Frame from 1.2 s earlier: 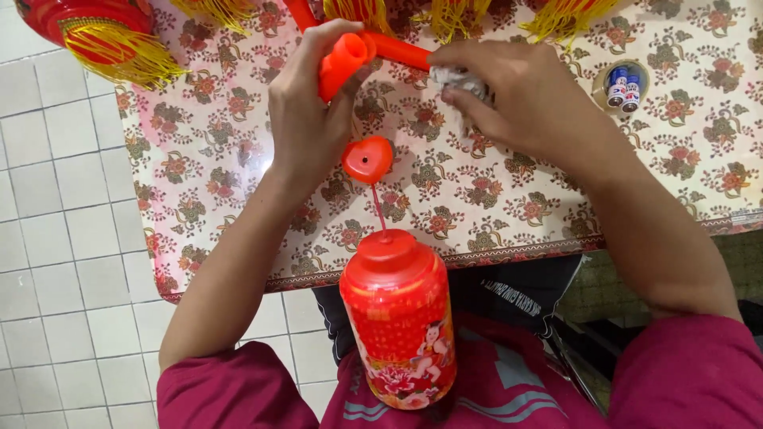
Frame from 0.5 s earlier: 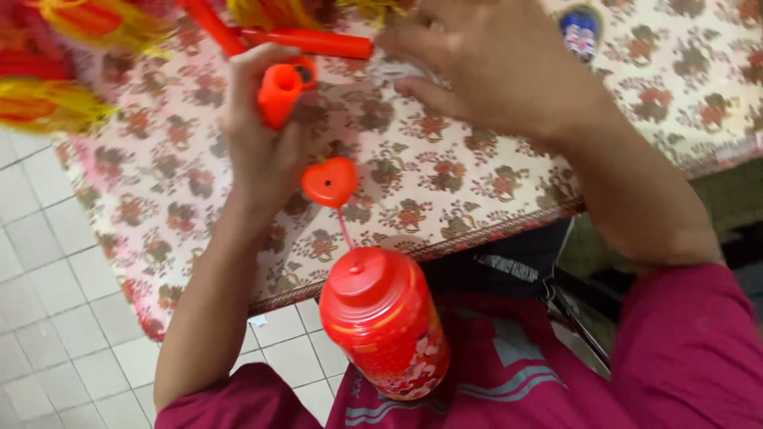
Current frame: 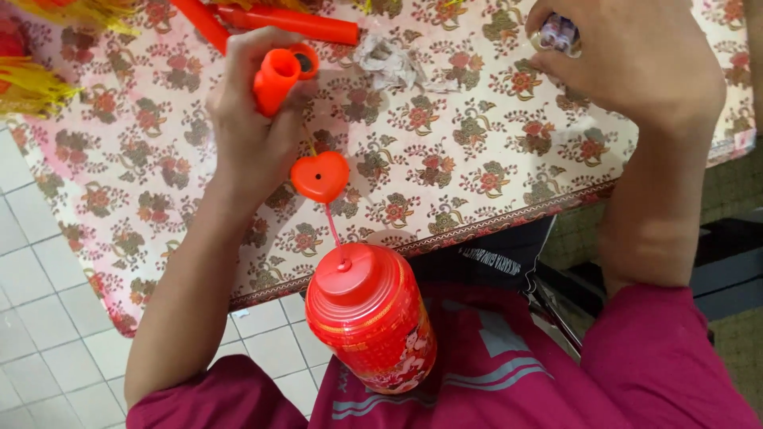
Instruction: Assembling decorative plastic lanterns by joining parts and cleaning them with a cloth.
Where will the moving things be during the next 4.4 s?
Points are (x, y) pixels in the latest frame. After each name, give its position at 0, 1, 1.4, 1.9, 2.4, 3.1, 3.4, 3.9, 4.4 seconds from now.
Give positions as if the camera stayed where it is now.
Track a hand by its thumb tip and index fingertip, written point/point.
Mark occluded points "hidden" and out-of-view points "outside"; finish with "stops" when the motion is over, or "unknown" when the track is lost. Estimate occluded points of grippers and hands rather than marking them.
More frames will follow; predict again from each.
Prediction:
red plastic lantern with heart charm: (371, 317) (367, 327) (374, 327) (370, 323) (371, 324) (368, 329) (349, 336) (385, 328) (471, 288)
red tube handle: (274, 81) (301, 101) (310, 110) (299, 109) (313, 113) (292, 112) (235, 100) (256, 54) (263, 66)
red handle cap: (303, 62) hidden hidden (325, 84) (336, 89) (303, 81) (285, 77) outside hidden
blue and white battery: (504, 48) (326, 91) hidden hidden hidden hidden hidden hidden hidden
blue and white battery: (566, 36) (566, 36) (566, 36) (520, 52) (458, 68) (271, 115) (209, 76) (248, 17) (285, 41)
left hand: (313, 70)/(294, 48) (322, 100)/(312, 67) (312, 113)/(317, 76) (302, 100)/(310, 70) (301, 114)/(323, 76) (311, 116)/(304, 75) (297, 87)/(272, 56) (273, 70)/(271, 34) (263, 69)/(270, 34)

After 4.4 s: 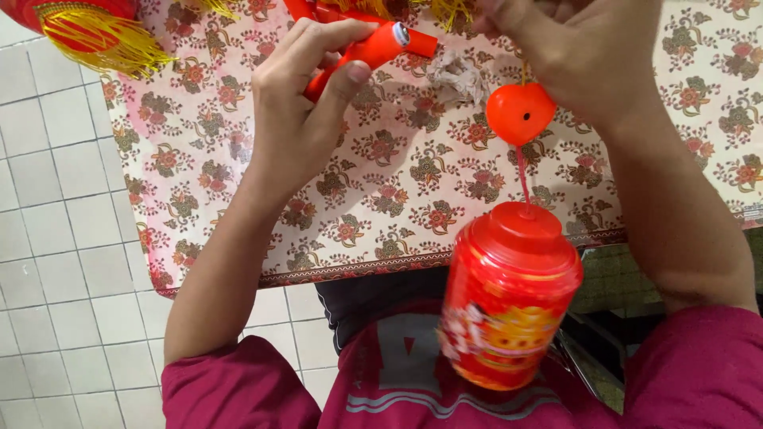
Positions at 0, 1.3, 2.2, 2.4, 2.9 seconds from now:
red plastic lantern with heart charm: (508, 298) (488, 308) (484, 303) (479, 305) (479, 307)
red tube handle: (361, 57) (376, 80) (386, 82) (392, 76) (395, 76)
red handle cap: hidden (436, 56) (451, 62) stops
left hand: (364, 59)/(372, 32) (396, 104)/(376, 56) (383, 109)/(380, 48) (385, 90)/(379, 63) (377, 91)/(384, 62)
right hand: outside/(491, 15) (426, 65)/(426, 38) (445, 62)/(444, 39) (449, 57)/(448, 31) (451, 55)/(451, 33)

